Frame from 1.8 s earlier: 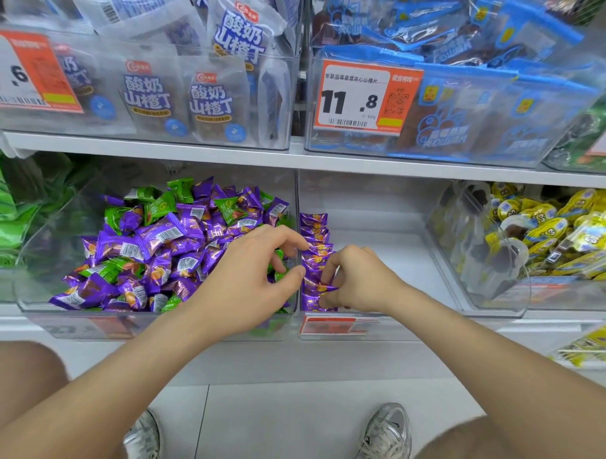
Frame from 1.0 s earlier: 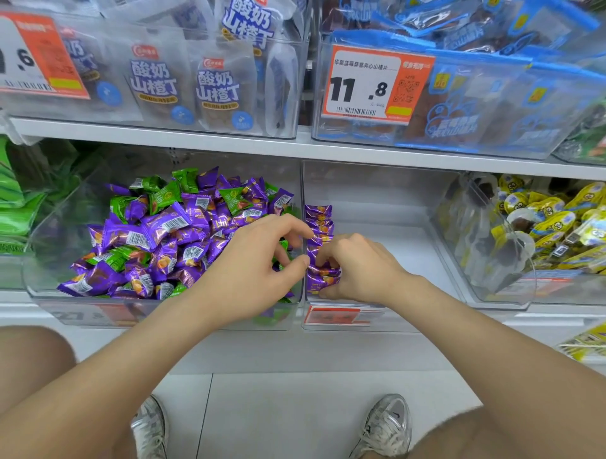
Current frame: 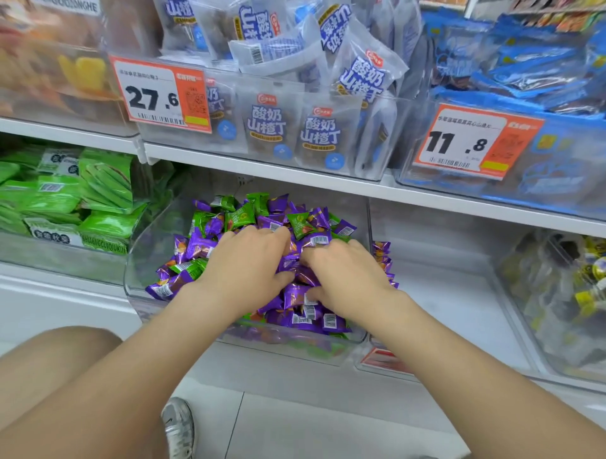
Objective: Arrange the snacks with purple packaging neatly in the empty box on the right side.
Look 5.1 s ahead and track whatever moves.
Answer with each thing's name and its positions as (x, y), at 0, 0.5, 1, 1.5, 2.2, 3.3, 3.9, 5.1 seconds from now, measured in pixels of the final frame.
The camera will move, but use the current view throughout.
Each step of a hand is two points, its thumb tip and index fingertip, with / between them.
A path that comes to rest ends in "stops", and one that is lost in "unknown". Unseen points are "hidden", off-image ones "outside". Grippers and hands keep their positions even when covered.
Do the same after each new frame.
purple snack packet: (314, 242) (346, 244) (421, 279) (384, 331) hidden (385, 317) stops
purple snack packet: hidden hidden (352, 266) (359, 271) (388, 281) (386, 333) hidden (386, 328)
left hand: (294, 268)/(283, 248) (279, 270)/(298, 253) (362, 254)/(351, 257) (364, 256)/(367, 257) (385, 269)/(371, 277) (355, 274)/(361, 272) (320, 333)/(322, 315) (381, 290)/(387, 272)
right hand: (306, 288)/(310, 263) (357, 248)/(338, 230) (403, 283)/(412, 275) (393, 339)/(390, 325) (378, 308)/(387, 270) (393, 325)/(401, 328) (375, 278)/(363, 283) (420, 341)/(411, 336)

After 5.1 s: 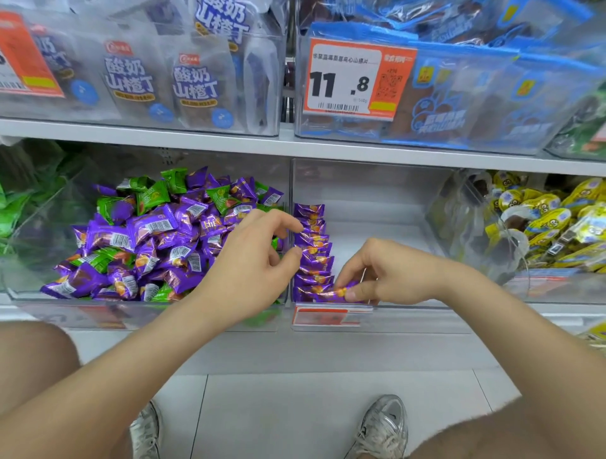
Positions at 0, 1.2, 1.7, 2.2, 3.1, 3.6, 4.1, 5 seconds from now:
purple snack packet: (332, 295) (312, 299) stops
purple snack packet: hidden hidden hidden hidden (248, 200) (313, 207) (353, 214) (337, 214)
purple snack packet: hidden hidden hidden hidden (207, 211) (267, 211) (286, 202) (288, 199)
left hand: (297, 250)/(302, 231) (264, 225)/(275, 218) (249, 243)/(267, 233) (183, 238)/(174, 212) (202, 202)/(208, 196) (266, 214)/(277, 205) (288, 196)/(292, 190) (289, 197)/(294, 188)
right hand: (345, 293)/(337, 290) (341, 239)/(334, 248) (324, 261)/(318, 259) (239, 254)/(229, 255) (235, 214)/(243, 181) (310, 214)/(302, 222) (358, 220)/(357, 215) (352, 210)/(351, 208)

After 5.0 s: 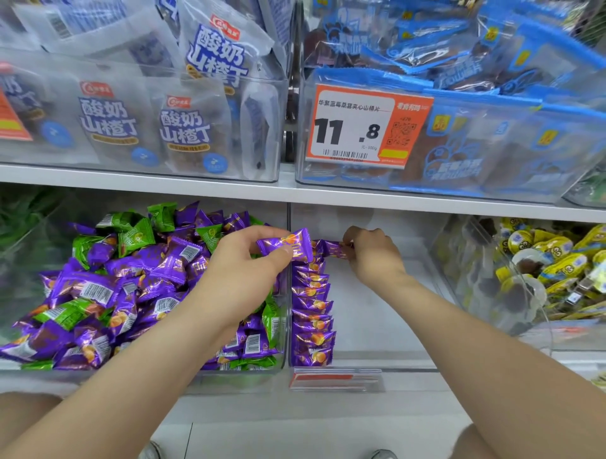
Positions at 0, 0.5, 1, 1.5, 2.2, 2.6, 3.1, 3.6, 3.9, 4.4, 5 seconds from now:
purple snack packet: (287, 246) (326, 247) (342, 254) (342, 255) (339, 258) stops
purple snack packet: hidden hidden hidden hidden hidden hidden (221, 232) (292, 241) (363, 250) (343, 265) (339, 260)
purple snack packet: hidden hidden hidden hidden hidden hidden (181, 246) (235, 258) (283, 260) (300, 256) (297, 259)
left hand: (288, 242)/(293, 233) (312, 253)/(305, 226) (301, 261)/(285, 230) (302, 262)/(287, 226) (224, 266)/(234, 254) (190, 274)/(189, 241) (170, 241)/(184, 245) (250, 257)/(252, 249) (300, 259)/(296, 246) (313, 255)/(299, 241) (307, 259)/(297, 242)
right hand: (353, 246)/(351, 243) (327, 257)/(323, 239) (347, 259)/(340, 250) (344, 257)/(341, 248) (312, 251)/(292, 264) (231, 263)/(223, 244) (229, 242)/(229, 221) (296, 234)/(288, 260) (358, 252)/(363, 251) (333, 273)/(338, 257) (331, 270)/(339, 253)

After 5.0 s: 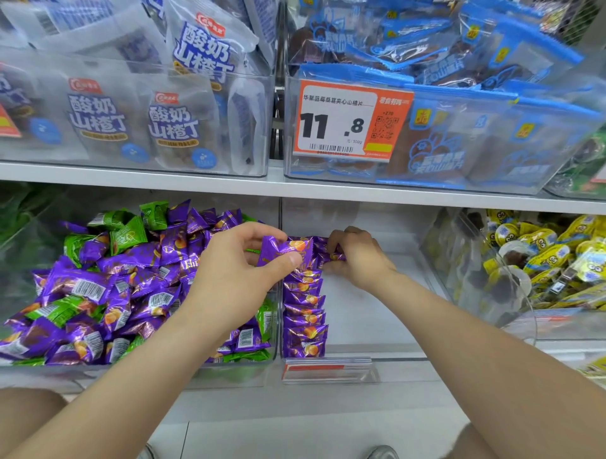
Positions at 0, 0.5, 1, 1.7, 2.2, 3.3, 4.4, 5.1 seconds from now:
purple snack packet: (287, 253) (287, 254) (297, 268) (344, 272) (333, 269) stops
purple snack packet: hidden hidden hidden hidden hidden hidden (237, 262) (342, 249)
purple snack packet: hidden hidden hidden hidden hidden hidden (204, 270) (278, 271)
left hand: (297, 252)/(287, 237) (297, 256)/(288, 241) (313, 276)/(301, 246) (290, 264)/(284, 236) (291, 262)/(285, 236) (179, 305)/(181, 276) (221, 250)/(230, 256) (261, 253)/(272, 257)
right hand: (324, 266)/(332, 249) (330, 263)/(337, 243) (322, 267)/(312, 255) (344, 273)/(345, 265) (336, 272)/(335, 262) (228, 281)/(213, 275) (211, 287)/(226, 238) (335, 251)/(334, 253)

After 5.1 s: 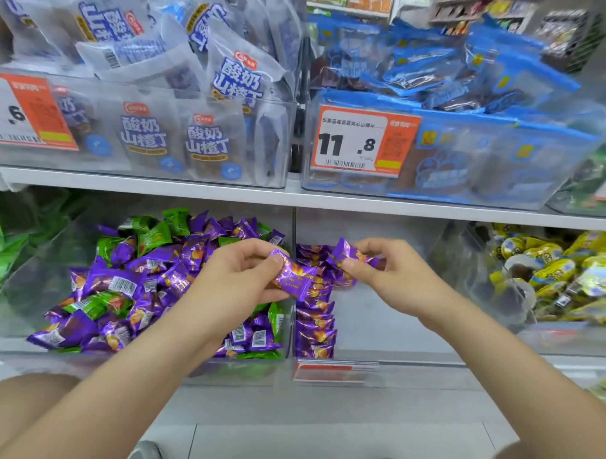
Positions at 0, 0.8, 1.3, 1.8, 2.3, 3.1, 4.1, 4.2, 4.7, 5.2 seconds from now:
purple snack packet: (352, 257) (346, 286) stops
purple snack packet: (293, 275) (305, 279) (312, 277) (358, 286) (348, 296) hidden (345, 304) stops
purple snack packet: hidden hidden hidden hidden hidden hidden (204, 256) (208, 254) (255, 244) (348, 278)
purple snack packet: hidden hidden hidden hidden hidden hidden hidden hidden (213, 259) (286, 268)
left hand: (278, 258)/(287, 262) (288, 258)/(294, 260) (294, 259)/(301, 257) (305, 278)/(296, 250) (304, 277)/(296, 249) (231, 272)/(239, 265) (185, 295)/(193, 277) (186, 296)/(186, 284) (242, 259)/(231, 247) (295, 274)/(302, 256)
right hand: (346, 259)/(345, 261) (347, 291)/(343, 282) (341, 248)/(337, 258) (364, 292)/(357, 284) (345, 297)/(346, 290) (317, 268)/(301, 268) (225, 273)/(199, 243) (225, 264)/(201, 235) (262, 254)/(253, 230) (354, 284)/(351, 275)

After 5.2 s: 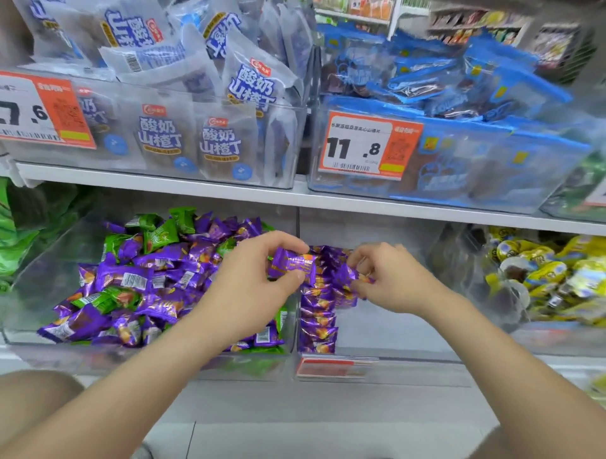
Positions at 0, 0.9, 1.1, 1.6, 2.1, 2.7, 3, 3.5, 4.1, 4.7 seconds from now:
purple snack packet: (350, 277) (347, 291) hidden hidden hidden hidden hidden hidden hidden hidden
purple snack packet: (294, 266) (317, 274) (327, 278) (358, 309) (358, 315) (353, 310) (349, 313) (347, 319) hidden hidden
purple snack packet: hidden hidden hidden hidden hidden hidden hidden hidden (231, 314) (247, 259)
left hand: (301, 272)/(309, 254) (324, 281)/(326, 251) (340, 294)/(334, 263) (320, 285)/(315, 253) (319, 286)/(315, 266) (319, 286)/(317, 272) (319, 286)/(319, 273) (300, 266)/(302, 258) (178, 320)/(194, 287) (208, 250)/(215, 253)
right hand: (357, 284)/(354, 275) (344, 280)/(352, 282) (334, 273)/(326, 269) (358, 316)/(358, 304) (356, 330)/(360, 308) (351, 318)/(357, 306) (345, 320)/(345, 308) (356, 274)/(347, 282) (227, 330)/(241, 302) (227, 261)/(243, 244)

